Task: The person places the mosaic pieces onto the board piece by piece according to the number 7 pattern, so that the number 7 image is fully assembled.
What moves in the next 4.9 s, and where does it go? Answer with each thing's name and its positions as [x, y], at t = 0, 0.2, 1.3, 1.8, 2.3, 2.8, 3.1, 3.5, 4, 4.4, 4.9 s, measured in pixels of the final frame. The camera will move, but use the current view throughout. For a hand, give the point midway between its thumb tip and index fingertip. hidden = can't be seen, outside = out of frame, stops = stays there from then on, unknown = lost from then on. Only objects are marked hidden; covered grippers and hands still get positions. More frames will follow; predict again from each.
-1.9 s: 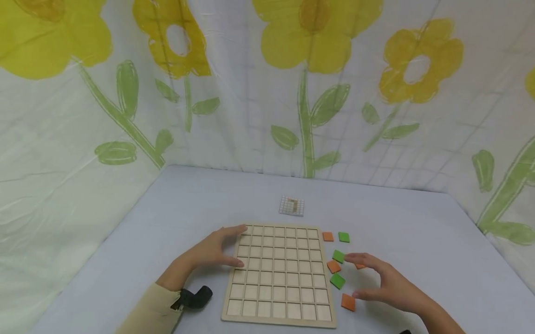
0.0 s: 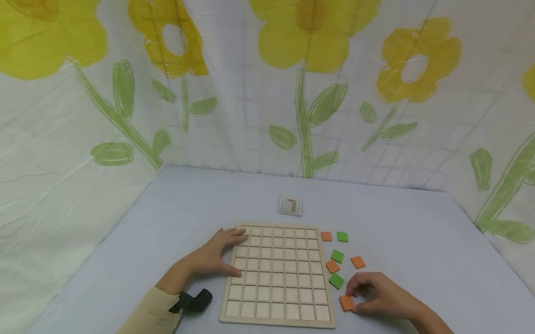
wooden grid board: [278, 273] [278, 273] [286, 272] [291, 272] stops
orange square tile: [347, 302] [346, 299] [311, 244] [281, 238] [270, 234] [277, 237] stops
right hand: [346, 302] [345, 297] [309, 246] [279, 239] [270, 236] [275, 239] stops

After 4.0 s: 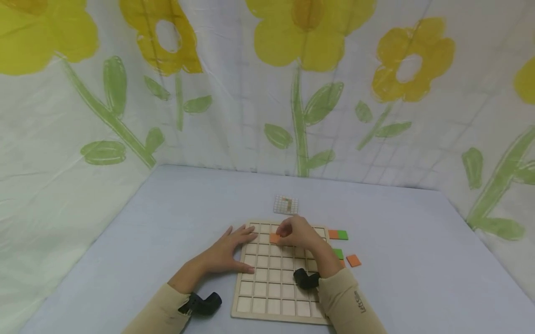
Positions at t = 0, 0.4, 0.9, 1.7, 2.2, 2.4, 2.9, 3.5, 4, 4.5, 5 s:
right hand: [273, 240] [273, 240] [273, 240] [272, 239] [272, 239] [275, 235] [303, 235] [334, 257] [344, 276] [344, 285] [344, 285]

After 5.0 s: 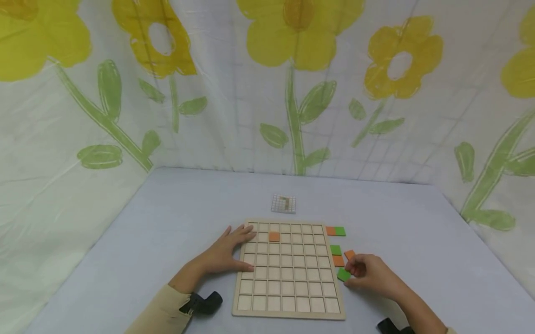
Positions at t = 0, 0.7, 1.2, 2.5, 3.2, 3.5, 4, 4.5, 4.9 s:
green square tile: [344, 275] [340, 265] [315, 244] [286, 235] stops
right hand: [341, 280] [337, 267] [312, 246] [284, 236] [283, 238] [283, 238] [288, 235] [315, 234] [333, 245]

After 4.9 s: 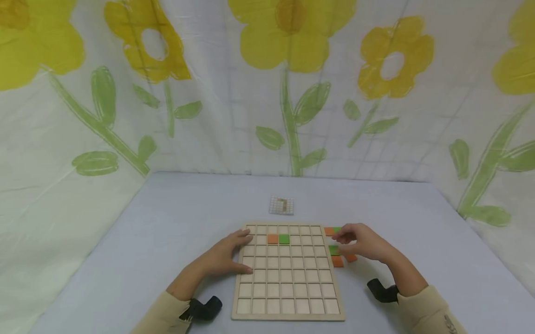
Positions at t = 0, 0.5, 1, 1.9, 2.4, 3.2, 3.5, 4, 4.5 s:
orange square tile: [351, 257] [351, 257] [350, 256] [344, 250] [320, 240] [297, 231] [295, 236] stops
right hand: [331, 246] [342, 257] [344, 257] [340, 252] [317, 242] [294, 233] [291, 236] stops

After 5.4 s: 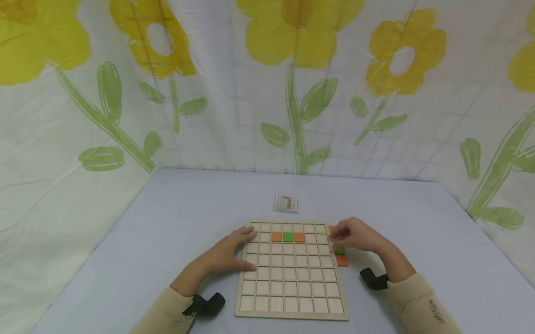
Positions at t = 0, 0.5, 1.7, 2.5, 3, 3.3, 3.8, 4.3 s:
green square tile: [339, 250] [339, 249] [338, 246] [323, 243] [308, 243] [303, 245] [300, 247] [300, 248]
right hand: [327, 243] [336, 249] [336, 248] [322, 245] [306, 245] [302, 246] [299, 249] [299, 249]

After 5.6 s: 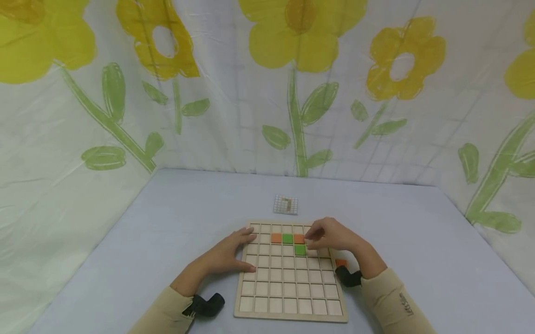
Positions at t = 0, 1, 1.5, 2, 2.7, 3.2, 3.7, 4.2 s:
orange square tile: [341, 263] [341, 263] [341, 265] [342, 261] [325, 254] [309, 257] [301, 257] [301, 260]
right hand: [304, 245] [336, 258] [339, 264] [340, 262] [323, 256] [308, 259] [300, 258] [300, 261]

